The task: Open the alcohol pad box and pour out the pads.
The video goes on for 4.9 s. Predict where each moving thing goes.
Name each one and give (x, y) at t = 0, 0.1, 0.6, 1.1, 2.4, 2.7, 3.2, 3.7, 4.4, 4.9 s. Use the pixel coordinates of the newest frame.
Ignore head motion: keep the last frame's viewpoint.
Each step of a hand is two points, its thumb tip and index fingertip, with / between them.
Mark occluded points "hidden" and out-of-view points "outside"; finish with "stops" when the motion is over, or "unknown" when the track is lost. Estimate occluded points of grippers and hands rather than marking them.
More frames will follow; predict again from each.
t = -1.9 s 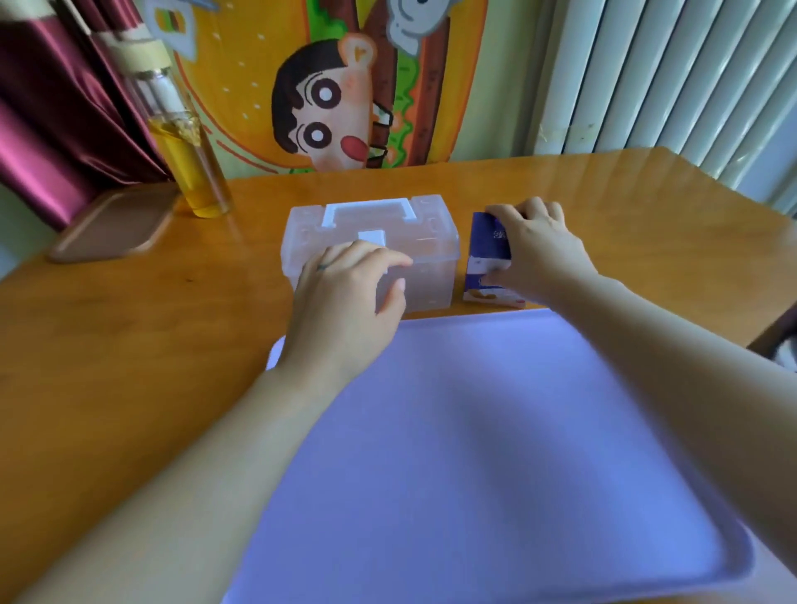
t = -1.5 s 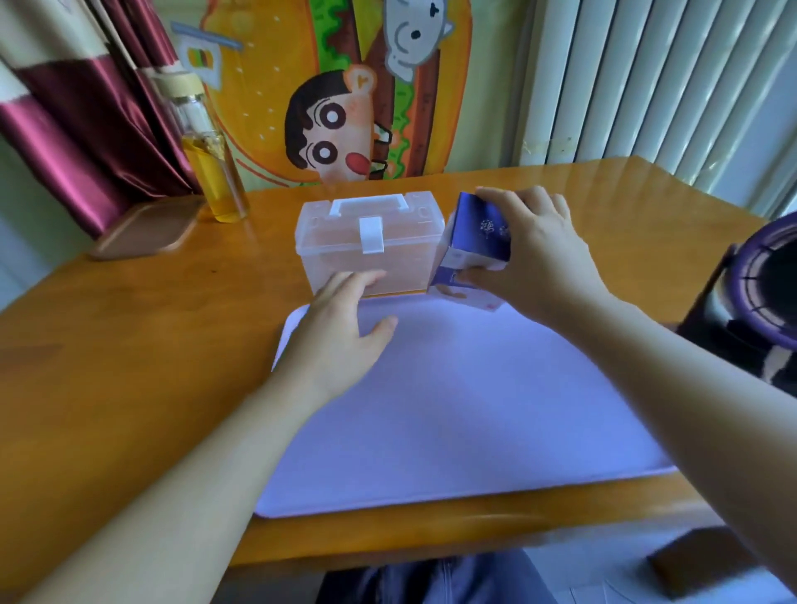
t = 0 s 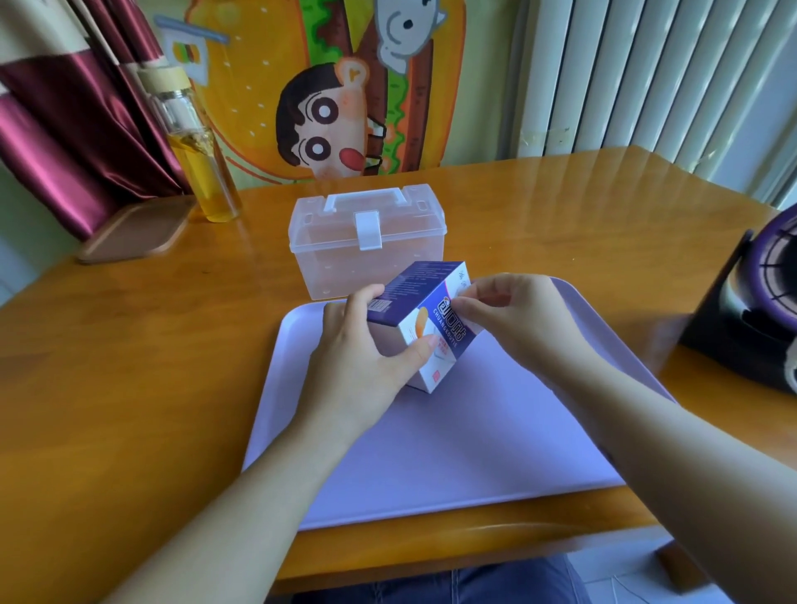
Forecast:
blue and white cardboard pad box: (421, 324) (423, 321) (409, 321) (413, 321) (421, 321) (405, 312) (440, 306) (439, 302) (422, 317) (430, 328)
large pile of wrapped pads: hidden hidden hidden hidden hidden hidden (428, 293) (436, 293) (429, 279) (442, 280)
left hand: (430, 333)/(382, 275) (433, 329)/(383, 272) (400, 301)/(365, 270) (386, 301)/(391, 298) (388, 314)/(370, 272) (377, 293)/(383, 280) (414, 306)/(408, 260) (395, 260)/(381, 295) (376, 266)/(398, 230) (408, 297)/(416, 244)
right hand: (455, 296)/(456, 305) (456, 292)/(458, 304) (470, 298)/(470, 314) (479, 279)/(471, 290) (480, 314)/(460, 273) (499, 287)/(477, 275) (480, 266)/(461, 242) (534, 196)/(549, 190) (450, 285)/(471, 258) (421, 304)/(453, 226)

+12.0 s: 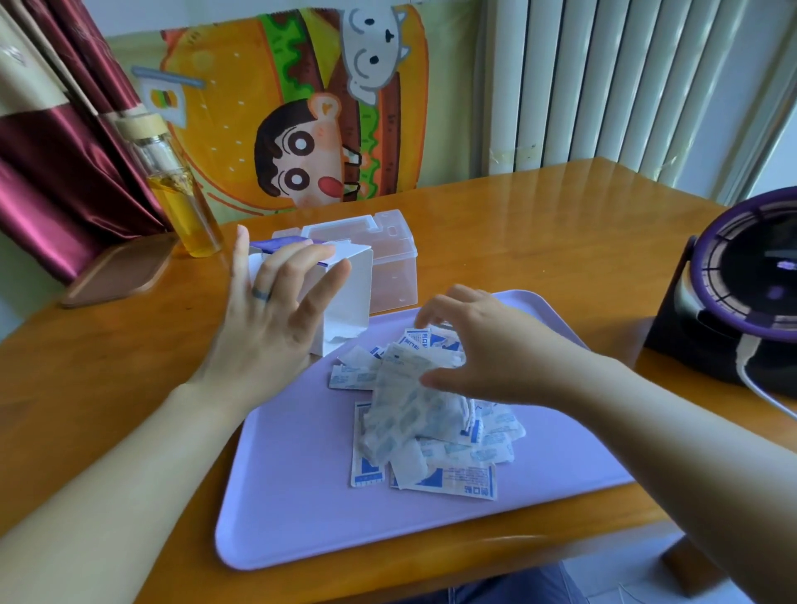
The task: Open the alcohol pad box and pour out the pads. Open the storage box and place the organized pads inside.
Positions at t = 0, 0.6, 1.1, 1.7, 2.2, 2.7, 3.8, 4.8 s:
blue and white cardboard pad box: hidden hidden (375, 284) (469, 208) (492, 251) (508, 251) stops
clear plastic storage box with hinged lid: (349, 265) (349, 265) (349, 265) (349, 265) (349, 265) (349, 265) (354, 266) (366, 259)
single white pad packet: hidden (375, 339) (418, 395) stops
right hand: (415, 373)/(410, 320) (407, 351)/(399, 357) (405, 348)/(400, 259) (454, 235)/(500, 192) (489, 255)/(501, 223) (405, 239)/(398, 199) (395, 262)/(383, 220) (405, 216)/(437, 184)

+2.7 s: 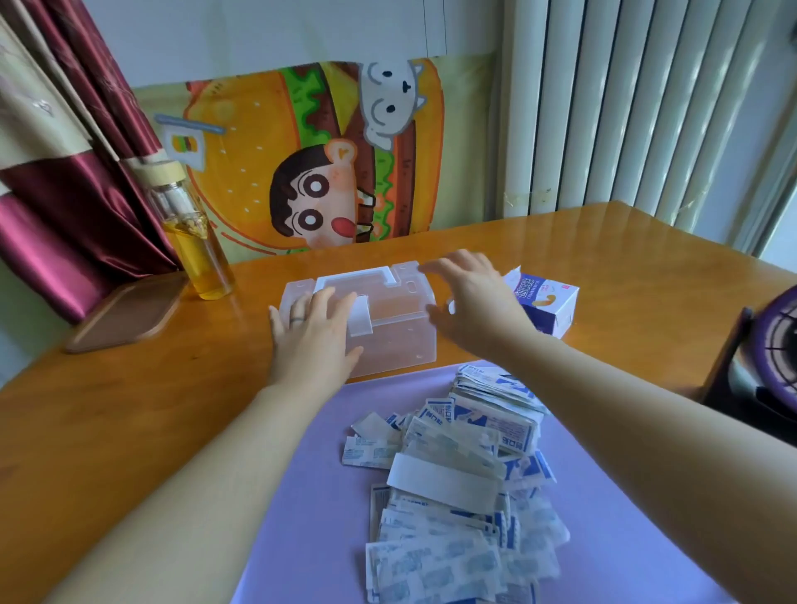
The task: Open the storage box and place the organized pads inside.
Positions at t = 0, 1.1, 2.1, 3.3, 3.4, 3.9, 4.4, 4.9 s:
clear plastic storage box with hinged lid: (361, 321) (371, 326) (383, 314) (379, 332) stops
single white pad packet: (443, 483) (443, 483) (443, 483) (443, 483) (443, 483) (430, 481) (395, 460) (364, 415)
left hand: (361, 340)/(352, 284) (359, 285)/(353, 272) (287, 230)/(291, 219) (437, 426)/(447, 397) (454, 478)/(460, 422) (446, 509)/(436, 459) (373, 442)/(390, 459) (370, 400)/(383, 413)
right hand: (426, 298)/(419, 256) (414, 321)/(402, 275) (425, 272)/(458, 238) (466, 406)/(460, 400) (463, 453)/(455, 437) (449, 486)/(470, 467) (475, 422)/(485, 424) (469, 403)/(465, 370)

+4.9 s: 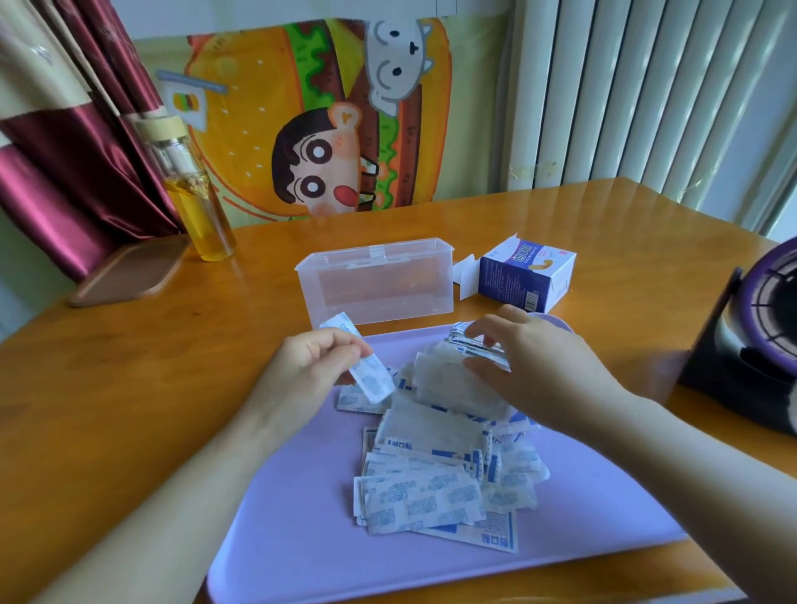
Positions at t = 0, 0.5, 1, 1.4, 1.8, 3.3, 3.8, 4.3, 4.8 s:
small stack of blue-printed pad packets: hidden (469, 393) (452, 359) (392, 354) (351, 363) (307, 401) hidden hidden hidden
small bunch of pale patterned pad packets: hidden hidden hidden hidden hidden hidden (465, 338) (461, 317) (449, 316)
single white pad packet: (359, 357) (346, 345) (407, 382) (356, 361) (317, 366) hidden (348, 337) (357, 333) (333, 332)
left hand: (365, 345)/(377, 357) (364, 338)/(365, 309) (422, 340)/(457, 351) (394, 358)/(401, 351) (355, 366)/(357, 355) (314, 386)/(289, 325) (387, 341)/(386, 325) (409, 337)/(399, 340) (376, 325)/(375, 328)
right hand: (461, 351)/(459, 323) (459, 383)/(477, 385) (446, 347)/(429, 348) (446, 373)/(435, 352) (471, 395)/(495, 389) (448, 421)/(453, 384) (450, 347)/(459, 350) (445, 317)/(436, 328) (437, 304)/(417, 316)

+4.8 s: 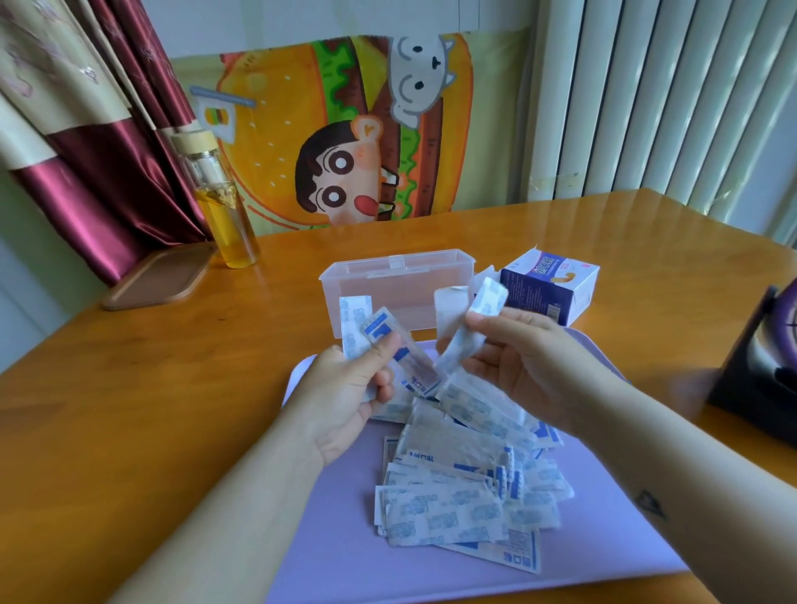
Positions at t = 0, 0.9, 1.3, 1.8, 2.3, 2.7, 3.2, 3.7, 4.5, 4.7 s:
small bunch of pale patterned pad packets: (472, 329) (440, 342) (427, 347) (382, 360) (346, 366) (343, 373) (401, 390) (404, 389) (420, 397) (386, 395)
single white pad packet: (357, 342) (369, 350) (318, 377) hidden hidden hidden hidden hidden hidden hidden
left hand: (399, 336)/(398, 339) (412, 369)/(413, 356) (314, 391)/(319, 385) (392, 327)/(410, 345) (358, 331)/(385, 327) (358, 338)/(381, 334) (424, 352)/(443, 361) (440, 370)/(438, 367) (445, 373)/(464, 363) (411, 359)/(425, 361)
right hand: (461, 317)/(440, 329) (425, 342)/(401, 338) (425, 332)/(429, 363) (381, 349)/(404, 334) (469, 431)/(477, 408) (477, 399)/(519, 400) (481, 359)/(506, 380) (468, 354)/(457, 354) (409, 462)/(381, 309) (412, 478)/(388, 323)

